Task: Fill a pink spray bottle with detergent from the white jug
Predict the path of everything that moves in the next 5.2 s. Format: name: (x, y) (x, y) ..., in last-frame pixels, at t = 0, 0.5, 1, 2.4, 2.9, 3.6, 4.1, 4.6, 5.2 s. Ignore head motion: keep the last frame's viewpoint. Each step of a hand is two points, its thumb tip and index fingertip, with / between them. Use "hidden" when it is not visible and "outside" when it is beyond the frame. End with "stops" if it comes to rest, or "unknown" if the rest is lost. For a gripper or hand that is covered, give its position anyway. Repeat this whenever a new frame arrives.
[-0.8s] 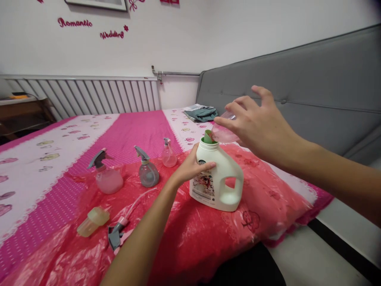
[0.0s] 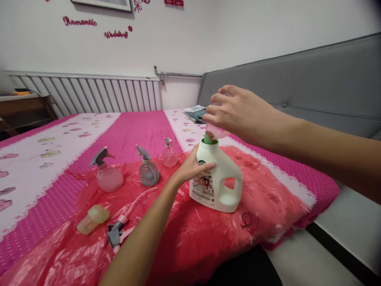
clear pink spray bottle: (218, 130) (215, 131) (217, 131) (257, 154) (277, 202) (181, 229) (180, 235) (187, 222) (167, 238)
grey spray head with pink trigger: (117, 233) (117, 233) (117, 233) (117, 233) (117, 233) (117, 237) (116, 241) (83, 276) (117, 262)
left hand: (217, 163)/(210, 144) (216, 164)/(207, 145) (217, 164)/(208, 147) (216, 161)/(205, 141) (196, 150)/(189, 142) (127, 241)/(118, 223) (130, 238)/(120, 231) (95, 281)/(86, 252) (117, 272)/(127, 241)
right hand: (220, 117)/(214, 122) (215, 122)/(212, 123) (224, 120)/(212, 122) (251, 155)/(253, 140) (278, 203)/(278, 180) (172, 238)/(187, 209) (173, 245)/(185, 215) (182, 224)/(193, 202) (174, 245)/(163, 221)

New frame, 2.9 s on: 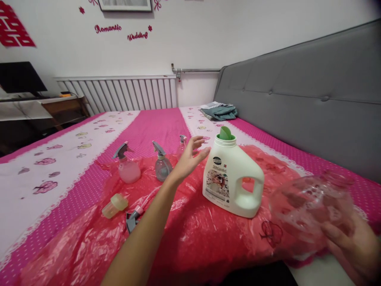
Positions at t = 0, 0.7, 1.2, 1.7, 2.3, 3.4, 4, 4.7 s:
clear pink spray bottle: (310, 213) (193, 225) (192, 231) (199, 219) (179, 232) (187, 228) (184, 239) (185, 224)
grey spray head with pink trigger: (132, 220) (135, 223) (134, 226) (107, 252) (134, 246) (147, 222) (157, 202) (150, 203)
left hand: (212, 147)/(205, 138) (143, 228)/(135, 211) (145, 226)/(137, 218) (116, 259)/(109, 233) (134, 254)/(143, 229) (152, 220)/(157, 202) (152, 201)/(161, 193) (160, 199)/(160, 192)
right hand: (312, 215)/(313, 187) (184, 233)/(200, 206) (184, 240)/(197, 212) (194, 221)/(207, 200) (186, 240)/(176, 215) (188, 235)/(189, 212) (186, 233)/(187, 210) (183, 228)/(187, 215)

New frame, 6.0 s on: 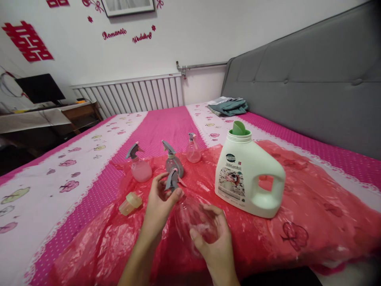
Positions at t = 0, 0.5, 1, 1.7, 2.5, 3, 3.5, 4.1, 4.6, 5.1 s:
clear pink spray bottle: (194, 227) (195, 236) (191, 255) (199, 236) (185, 259) (181, 247) (169, 231) (145, 193) (146, 190) (146, 190)
grey spray head with pink trigger: (173, 181) (174, 183) (168, 194) (164, 194) (162, 198) (137, 205) (138, 185) (139, 173) (140, 170) (140, 170)
frosted pink spray bottle: (141, 170) (141, 170) (141, 170) (141, 170) (141, 170) (141, 170) (141, 170) (141, 170) (141, 170) (147, 185)
long grey spray head with pink tip: (133, 151) (133, 151) (133, 151) (133, 151) (133, 151) (133, 151) (133, 151) (133, 151) (133, 151) (138, 161)
left hand: (182, 186)/(170, 175) (176, 195)/(174, 174) (164, 202)/(179, 186) (181, 196)/(187, 191) (169, 199)/(182, 207) (157, 200)/(166, 200) unknown
right hand: (192, 227)/(203, 209) (194, 230)/(202, 212) (206, 225)/(190, 218) (192, 237)/(205, 217) (206, 231)/(204, 218) (189, 258)/(193, 215) (201, 239)/(193, 215) (193, 232)/(191, 223) (201, 228)/(201, 219) (212, 229)/(210, 223)

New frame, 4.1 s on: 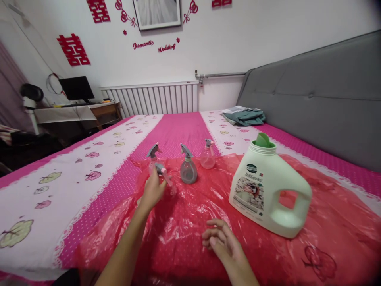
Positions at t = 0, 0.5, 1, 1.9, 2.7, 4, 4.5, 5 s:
clear pink spray bottle: (167, 189) (178, 165) stops
grey spray head with pink trigger: (161, 170) (161, 150) stops
frosted pink spray bottle: (154, 164) (154, 164) (161, 179) (187, 235) (202, 222) (199, 219) (201, 214) (203, 219)
long grey spray head with pink tip: (154, 151) (154, 151) (160, 160) (183, 193) (203, 198) (200, 196) (203, 191) (206, 195)
left hand: (170, 175)/(165, 171) (150, 160)/(146, 157) unknown
right hand: (212, 233)/(207, 225) (220, 231)/(217, 224) (230, 234)/(225, 228) (184, 265)/(196, 215) (195, 233)/(203, 204) (193, 234)/(201, 201) (194, 227)/(200, 195) (203, 214)/(203, 201)

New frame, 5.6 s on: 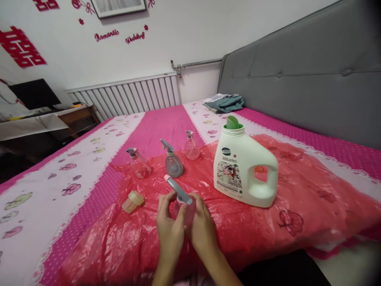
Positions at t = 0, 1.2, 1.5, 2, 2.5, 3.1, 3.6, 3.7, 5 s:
frosted pink spray bottle: (186, 212) (185, 209) (185, 209) (184, 208) (186, 208) (185, 209) (186, 208) (186, 209) (192, 194)
long grey spray head with pink tip: (179, 191) (174, 189) (150, 177) (122, 167) (117, 167) (129, 174) (158, 199) (157, 203) (156, 201)
left hand: (185, 200)/(179, 195) (182, 197)/(179, 192) (166, 183)/(161, 177) (141, 174)/(141, 168) (132, 175)/(132, 168) (141, 180)/(142, 172) (156, 196)/(163, 196) (155, 198)/(162, 198) (204, 203)/(184, 176)
right hand: (187, 211)/(189, 195) (184, 214)/(191, 194) (179, 220)/(190, 195) (177, 220)/(190, 195) (178, 220)/(191, 195) (179, 220)/(191, 195) (179, 220)/(192, 194) (179, 219)/(192, 194) (260, 173)/(280, 158)

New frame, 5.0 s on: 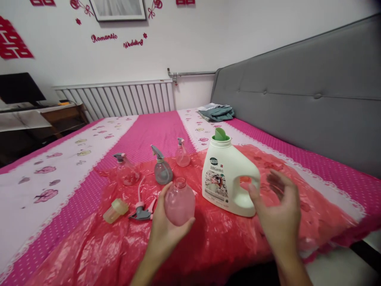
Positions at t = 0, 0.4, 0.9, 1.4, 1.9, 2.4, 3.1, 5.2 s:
frosted pink spray bottle: (179, 203) (171, 199) (152, 193) (147, 195) (149, 197) (147, 197) (147, 196) (149, 205)
white detergent jug: (229, 176) (227, 173) (237, 186) (230, 191) (227, 192) (227, 192) (226, 192) hidden
left hand: (191, 213)/(172, 185) (182, 209)/(164, 181) (163, 205)/(146, 176) (155, 212)/(144, 177) (153, 213)/(148, 178) (151, 211)/(149, 177) (147, 207)/(150, 176) (129, 224)/(152, 185)
right hand: (244, 184)/(262, 170) (242, 170)/(246, 176) (246, 169)/(250, 167) (236, 174)/(235, 169) (231, 174)/(231, 171) (229, 175)/(230, 171) (228, 175)/(229, 173) unknown

